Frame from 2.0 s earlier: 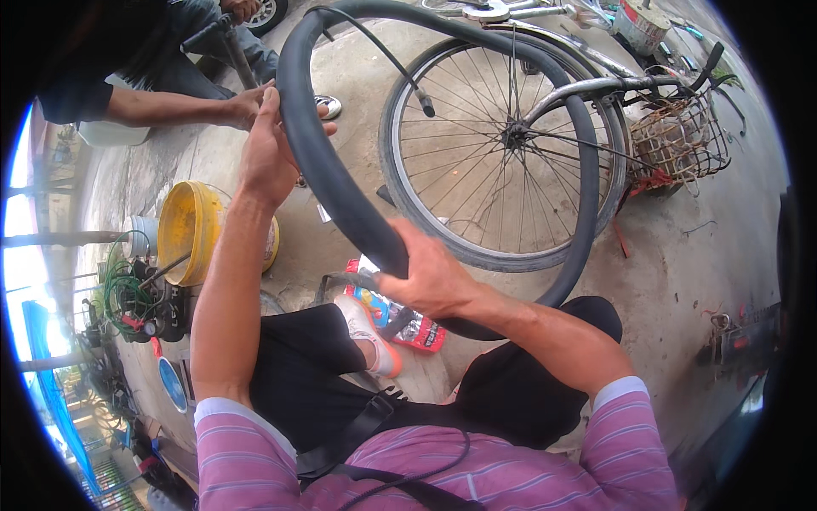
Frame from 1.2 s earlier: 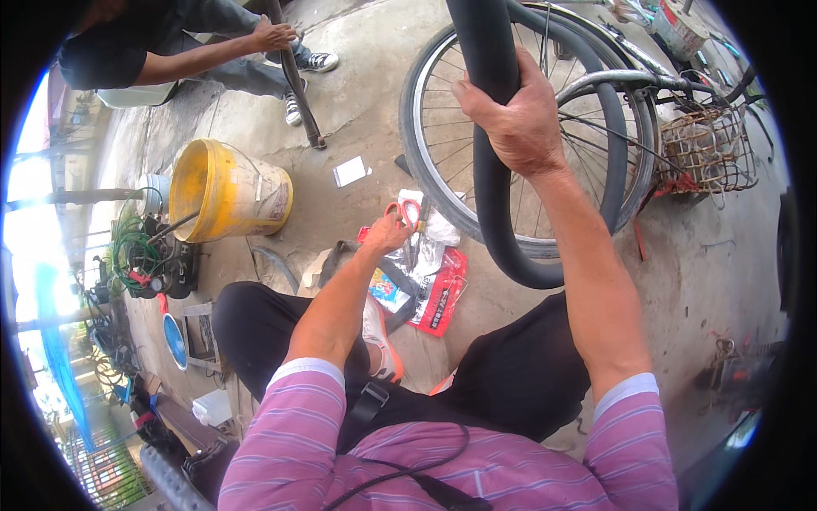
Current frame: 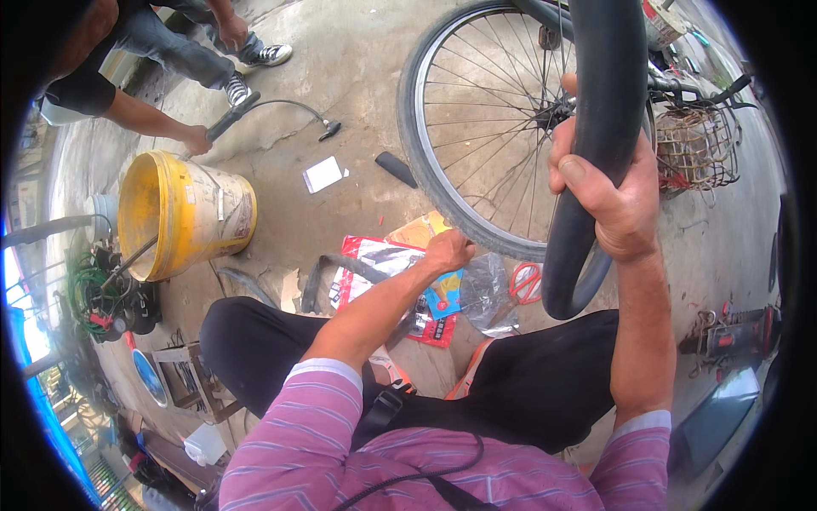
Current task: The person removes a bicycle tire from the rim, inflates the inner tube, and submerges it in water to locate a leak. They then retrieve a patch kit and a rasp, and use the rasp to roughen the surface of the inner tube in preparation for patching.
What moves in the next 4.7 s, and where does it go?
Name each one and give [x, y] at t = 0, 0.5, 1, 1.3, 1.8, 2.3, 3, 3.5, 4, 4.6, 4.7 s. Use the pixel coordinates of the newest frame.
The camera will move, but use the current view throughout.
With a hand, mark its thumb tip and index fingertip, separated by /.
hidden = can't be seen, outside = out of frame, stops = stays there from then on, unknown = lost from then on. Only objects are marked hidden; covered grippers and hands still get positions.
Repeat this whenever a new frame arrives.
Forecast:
black bicycle inner tube: [608, 96] [587, 87] [480, 66] [416, 103] [404, 145] [404, 154] [392, 181] [362, 237] [371, 245] [411, 256] [410, 254]
short black rasp: [396, 169] [399, 189] [491, 280] stops
left hand: [468, 250]/[462, 248] [397, 195]/[397, 186] [452, 278]/[454, 258] [479, 270]/[478, 231] [320, 66]/[356, 81] [252, 49]/[275, 58] [265, 56]/[274, 66] [139, 114]/[155, 116] [167, 90]/[181, 86] [401, 201]/[403, 176] [404, 214]/[408, 189]
right hand: [559, 161]/[562, 100] [539, 185]/[547, 136] [489, 192]/[489, 134] [443, 223]/[451, 143] [510, 249]/[509, 187] [535, 258]/[529, 215] [522, 278]/[517, 231] [496, 297]/[489, 266] [498, 297]/[488, 270] [485, 291]/[487, 258] [486, 289]/[488, 260]

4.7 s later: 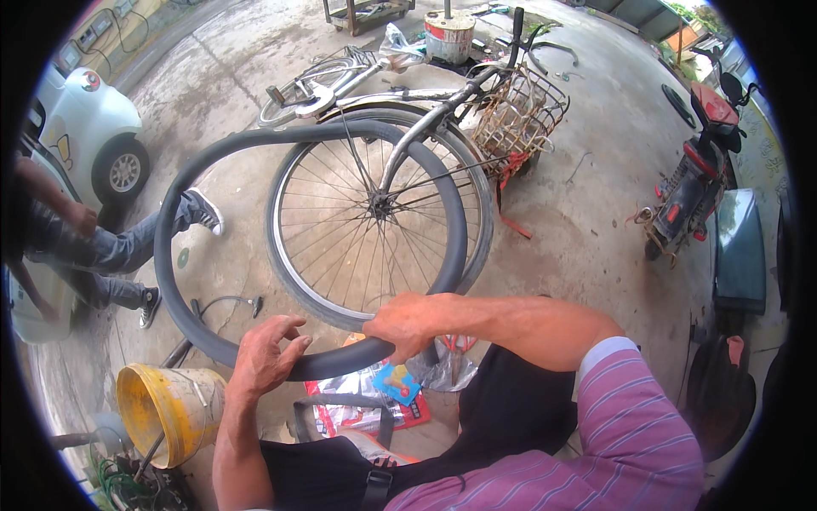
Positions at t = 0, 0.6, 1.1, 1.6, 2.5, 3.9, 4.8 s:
black bicycle inner tube: [325, 364] [323, 363] [321, 365] [339, 344] [304, 310] [280, 329] [271, 327]
left hand: [303, 341]/[299, 324] [300, 337]/[296, 320] [301, 338]/[296, 321] [321, 348]/[310, 324] [253, 325]/[241, 300] [166, 293]/[153, 284] [202, 294]/[186, 287]
right hand: [399, 359]/[391, 338] [396, 360]/[387, 337] [397, 360]/[388, 337] [379, 354]/[370, 328] [379, 319]/[366, 292] [387, 335]/[392, 307] [384, 354]/[375, 322]

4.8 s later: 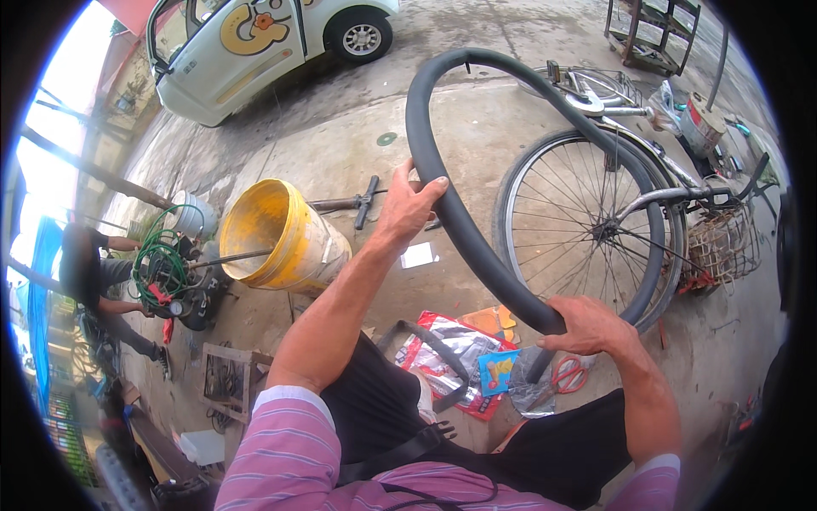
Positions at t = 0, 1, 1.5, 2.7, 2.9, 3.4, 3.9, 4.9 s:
black bicycle inner tube: [479, 253] [479, 256] [479, 256] [474, 272] [471, 273] [468, 269] [470, 269] [479, 251]
right hand: [544, 345]/[551, 316] [543, 349]/[550, 318] [542, 349]/[549, 318] [530, 346]/[538, 323] [527, 349]/[534, 325] [526, 346]/[532, 323] [530, 349]/[534, 324] [544, 328]/[545, 299]

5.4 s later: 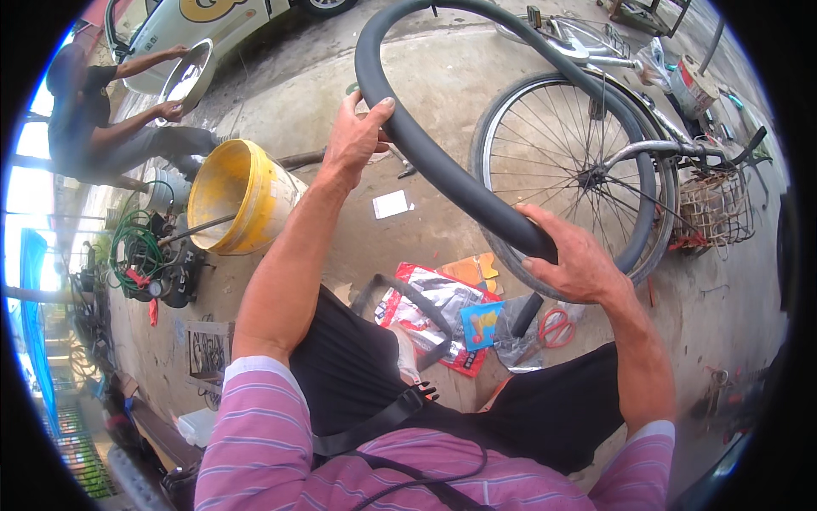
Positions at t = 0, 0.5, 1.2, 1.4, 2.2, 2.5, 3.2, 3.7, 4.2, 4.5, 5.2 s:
black bicycle inner tube: [453, 181] [448, 172] [442, 172] [427, 195] [401, 268] [390, 271] [413, 237] [412, 234] [401, 235] stops
left hand: [392, 101]/[366, 95] [376, 93]/[353, 88] [372, 100]/[351, 93] [375, 121]/[349, 104] [378, 208]/[356, 169] [371, 226]/[362, 188] [393, 206]/[404, 181] [388, 204]/[403, 180] [406, 186]/[401, 179] [409, 199]/[402, 193] [406, 193]/[399, 186]
right hand: [533, 263]/[524, 208] [535, 260]/[526, 201] [533, 262]/[520, 207] [529, 281]/[508, 231] [490, 326]/[459, 294] [472, 306]/[442, 287] [459, 281]/[442, 263] [462, 277]/[443, 262] [460, 286]/[439, 268] [459, 285]/[437, 268] [458, 298]/[439, 273]

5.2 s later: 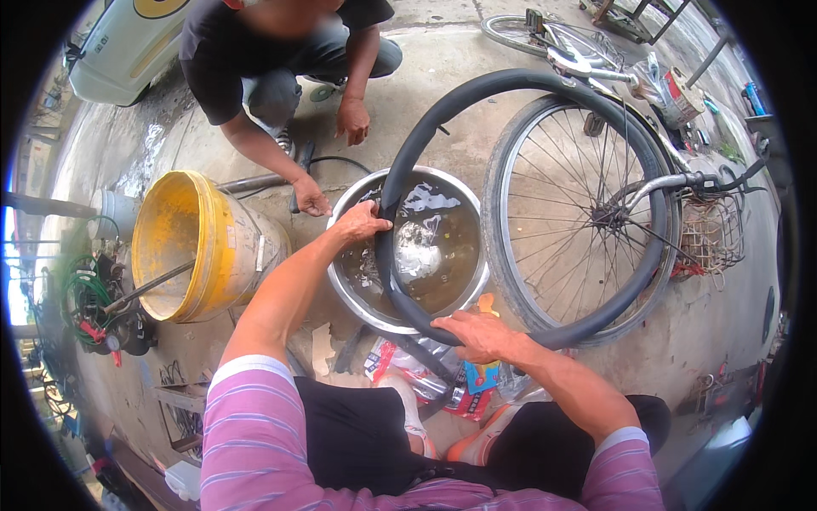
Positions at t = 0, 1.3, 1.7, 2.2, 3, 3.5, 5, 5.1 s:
black bicycle inner tube: [388, 281] [354, 301] [375, 309] [383, 288] [400, 280] [400, 278] [393, 252] [393, 254]
left hand: [390, 225]/[379, 214] [364, 186]/[361, 166] [379, 195]/[374, 184] [405, 218]/[397, 211] [416, 227]/[413, 216] [418, 225]/[413, 211] [377, 207]/[376, 209] [380, 211]/[377, 210]
right hand: [463, 351]/[439, 323] [650, 260]/[659, 261] [648, 278]/[667, 263] [437, 372]/[423, 339] [443, 357]/[427, 323] [442, 352]/[426, 320] [440, 306]/[435, 277] [439, 303]/[434, 276]

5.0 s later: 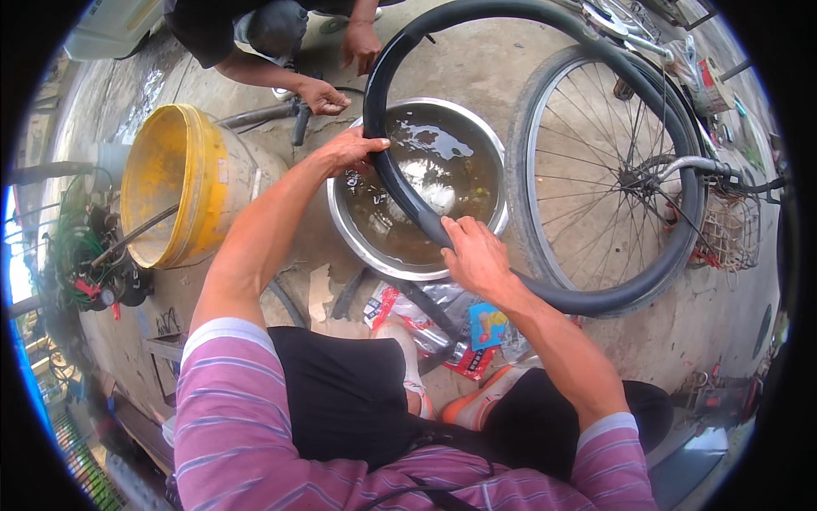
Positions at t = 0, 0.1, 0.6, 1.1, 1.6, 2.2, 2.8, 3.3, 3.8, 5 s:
black bicycle inner tube: [402, 192] [402, 194] [403, 201] [417, 200] [435, 231] [425, 219] [423, 208] [418, 207] [409, 211] [412, 349]
left hand: [388, 142]/[386, 145] [391, 147]/[387, 147] [394, 163]/[386, 159] [416, 149]/[402, 157] [500, 151]/[472, 86] [448, 113]/[439, 101] [434, 78]/[428, 66] [438, 69]/[430, 59] [437, 111]/[429, 101] outside
right hand: [450, 254]/[447, 222] [449, 250]/[446, 220] [449, 254]/[446, 229] [434, 255]/[445, 216] [420, 257]/[422, 214] [435, 271]/[429, 221] [439, 285]/[428, 235] [439, 296]/[425, 248] [422, 279]/[432, 230] [557, 414]/[545, 391]

